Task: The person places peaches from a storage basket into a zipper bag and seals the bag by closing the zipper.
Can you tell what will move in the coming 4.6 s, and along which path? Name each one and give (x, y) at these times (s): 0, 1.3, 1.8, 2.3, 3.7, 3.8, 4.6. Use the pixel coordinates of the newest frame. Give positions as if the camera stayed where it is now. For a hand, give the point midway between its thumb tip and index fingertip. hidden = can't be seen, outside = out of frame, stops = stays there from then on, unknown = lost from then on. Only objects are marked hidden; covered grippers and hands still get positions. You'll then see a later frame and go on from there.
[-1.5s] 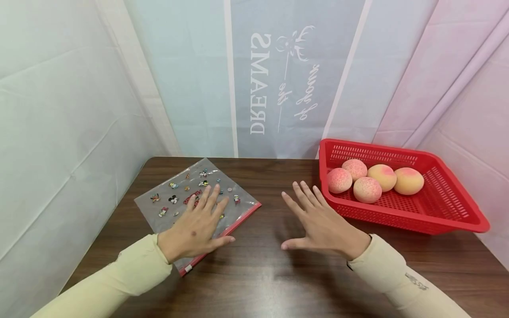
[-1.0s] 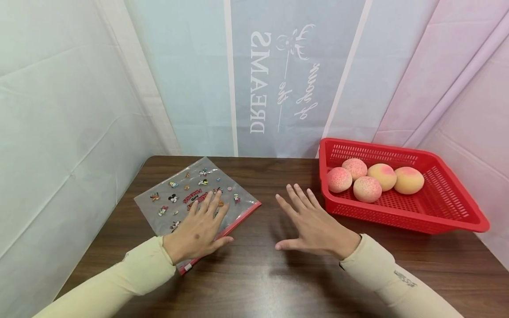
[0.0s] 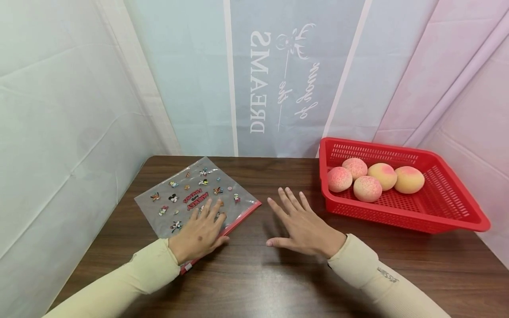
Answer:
clear cartoon-print bag with red zipper: (196, 203) (195, 203) (196, 200) (197, 196) (221, 198) stops
left hand: (229, 229) (224, 230) (222, 223) (222, 213) (229, 189) stops

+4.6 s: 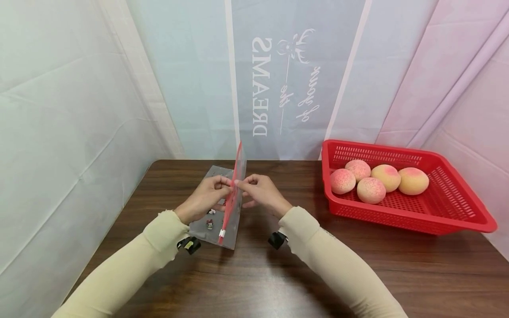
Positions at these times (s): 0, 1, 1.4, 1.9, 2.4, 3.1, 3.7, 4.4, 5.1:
clear cartoon-print bag with red zipper: (227, 199) (226, 190) (229, 185) (233, 183) (233, 184) (232, 177) stops
left hand: (235, 189) (221, 175) (215, 171) (208, 170) (214, 166) (225, 152) (230, 151) stops
right hand: (240, 185) (264, 178) (274, 175) (287, 172) (286, 171) (273, 158) (277, 152) (300, 151) (328, 150)

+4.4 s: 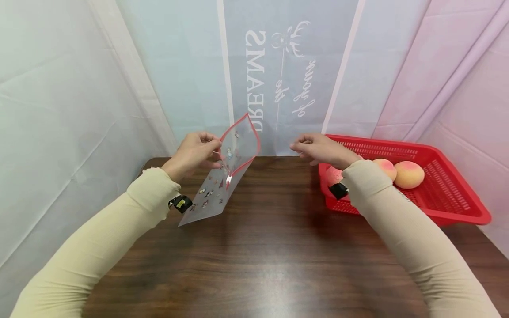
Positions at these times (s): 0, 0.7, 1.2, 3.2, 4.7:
pink and yellow peach: (336, 178) (336, 178) (336, 178) hidden (345, 146)
right hand: (296, 147) (324, 146) (335, 152) unknown

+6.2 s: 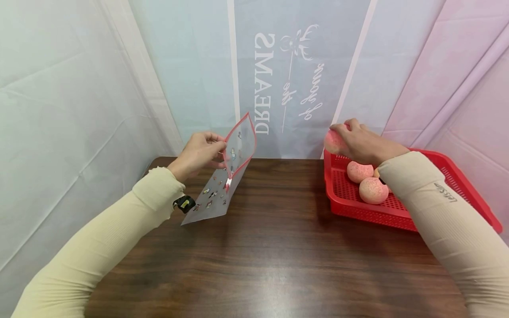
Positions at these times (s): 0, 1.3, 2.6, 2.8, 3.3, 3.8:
pink and yellow peach: (336, 141) (323, 135) (312, 128) (310, 126) (303, 123) (294, 122)
right hand: (337, 139) (326, 133) (315, 127) (313, 125) (305, 122) (296, 121)

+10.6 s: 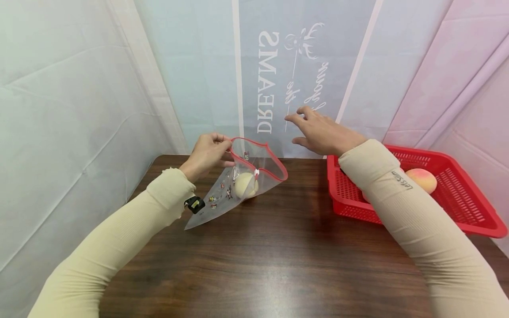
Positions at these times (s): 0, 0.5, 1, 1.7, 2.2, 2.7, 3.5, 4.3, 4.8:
right hand: (295, 130) (302, 131) (308, 133) (315, 135) (317, 136) (322, 139) (332, 145) (339, 150) (343, 153)

